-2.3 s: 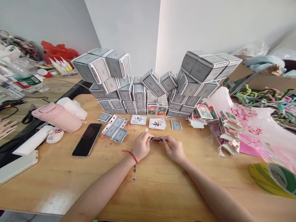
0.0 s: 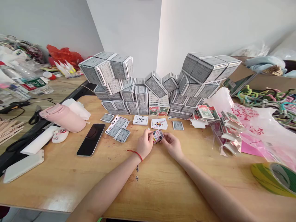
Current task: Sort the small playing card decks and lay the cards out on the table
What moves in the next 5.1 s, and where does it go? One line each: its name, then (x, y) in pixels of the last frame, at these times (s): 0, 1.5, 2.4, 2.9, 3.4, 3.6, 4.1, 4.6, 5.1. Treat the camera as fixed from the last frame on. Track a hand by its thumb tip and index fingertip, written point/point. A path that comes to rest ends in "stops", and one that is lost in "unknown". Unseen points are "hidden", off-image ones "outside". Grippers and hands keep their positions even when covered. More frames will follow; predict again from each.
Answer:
folded playing-card square with grey patterned back: (158, 136) (160, 140) (162, 136) (163, 137) (162, 137) (161, 138) (161, 138) (162, 140) (166, 138)
left hand: (153, 135)/(153, 134) (155, 139)/(157, 138) (162, 146)/(162, 144) (162, 147)/(162, 144) (159, 145)/(160, 146) (159, 146)/(159, 147) (160, 147)/(157, 151) (160, 147)/(161, 150) (158, 138)/(158, 138)
right hand: (162, 138)/(160, 135) (168, 134)/(165, 136) (167, 136)/(166, 139) (167, 138)/(167, 127) (165, 141)/(163, 130) (164, 142)/(162, 130) (162, 143)/(161, 131) (162, 142)/(161, 131) (161, 144)/(167, 130)

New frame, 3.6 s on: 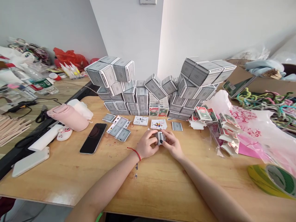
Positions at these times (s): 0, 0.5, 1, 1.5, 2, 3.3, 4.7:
left hand: (158, 145)/(158, 146) (159, 147)/(156, 150) (159, 147)/(160, 149) (157, 138)/(157, 138) (160, 146)/(162, 136) (159, 147)/(159, 134) (156, 143)/(157, 132)
right hand: (162, 141)/(161, 130) (161, 142)/(160, 131) (161, 141)/(160, 131) (160, 144)/(165, 130) (160, 143)/(166, 129) (167, 139)/(162, 134) (163, 138)/(158, 136)

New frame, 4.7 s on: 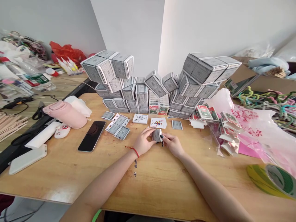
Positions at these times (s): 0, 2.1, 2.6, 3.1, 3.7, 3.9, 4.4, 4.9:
folded playing-card square with grey patterned back: (158, 136) (155, 132) (155, 132) (154, 132) (156, 131) (154, 135) (154, 141) (154, 140)
left hand: (156, 141)/(157, 130) (155, 139)/(154, 127) (155, 139)/(154, 127) (155, 139)/(154, 126) (156, 131)/(156, 131) (155, 135)/(156, 137) (154, 136)/(153, 141) (150, 136)/(152, 138)

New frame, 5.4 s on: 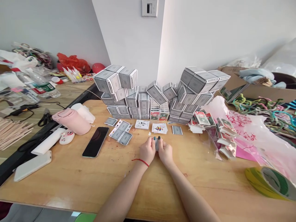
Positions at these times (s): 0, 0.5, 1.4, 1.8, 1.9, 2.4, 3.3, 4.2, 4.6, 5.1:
colored joker card: (160, 128) (160, 128) (159, 128) (159, 128) (159, 130) (172, 124) (165, 134) (162, 132) (167, 132) (165, 134)
black-and-white joker card: (142, 124) (142, 124) (142, 124) (142, 124) (142, 124) (144, 123) (141, 124) (157, 125) (161, 132) (159, 135)
left hand: (153, 141)/(154, 141) (151, 139)/(152, 133) (151, 141)/(154, 138) (152, 142)/(154, 139) (151, 141)/(154, 138) (148, 128)/(147, 124) (145, 126)/(145, 126) (155, 129)/(157, 129) (161, 139)/(163, 138) (153, 135)/(154, 136)
right hand: (160, 139)/(160, 151) (162, 139)/(161, 137) (166, 134)/(164, 132) (166, 134)/(164, 132) (167, 134)/(165, 132) (175, 131)/(173, 131) (171, 131)/(172, 129) (168, 133)/(169, 132) (168, 134)/(167, 133) (164, 136)/(164, 135)

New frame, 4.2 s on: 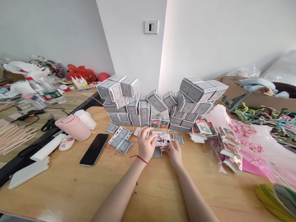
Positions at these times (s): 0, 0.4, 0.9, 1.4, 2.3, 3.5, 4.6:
colored joker card: (162, 141) (167, 140) (165, 143) (166, 144) (166, 145) (166, 144) hidden
black-and-white joker card: (156, 133) (161, 141) (159, 144) (160, 145) stops
left hand: (155, 137)/(157, 137) (161, 148)/(163, 147) (153, 143)/(154, 145) (154, 143)/(155, 145) (155, 144)/(155, 146) (153, 145)/(155, 149) (158, 147)/(158, 150)
right hand: (168, 142)/(169, 141) (168, 143)/(167, 142) (164, 145)/(164, 144) (163, 145)/(162, 145) (162, 145)/(162, 145) (162, 145)/(161, 146) (162, 146)/(160, 148)

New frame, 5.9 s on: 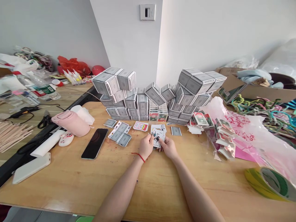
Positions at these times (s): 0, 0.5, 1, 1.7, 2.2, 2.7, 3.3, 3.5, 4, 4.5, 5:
right hand: (159, 139)/(159, 143) (159, 139)/(159, 143) (158, 140)/(159, 144) (158, 140)/(159, 145) (158, 140)/(159, 145) (161, 137)/(161, 143) (161, 137)/(162, 142) (161, 137)/(161, 142) (160, 139)/(161, 144) (159, 139)/(160, 145) (163, 138)/(160, 137)

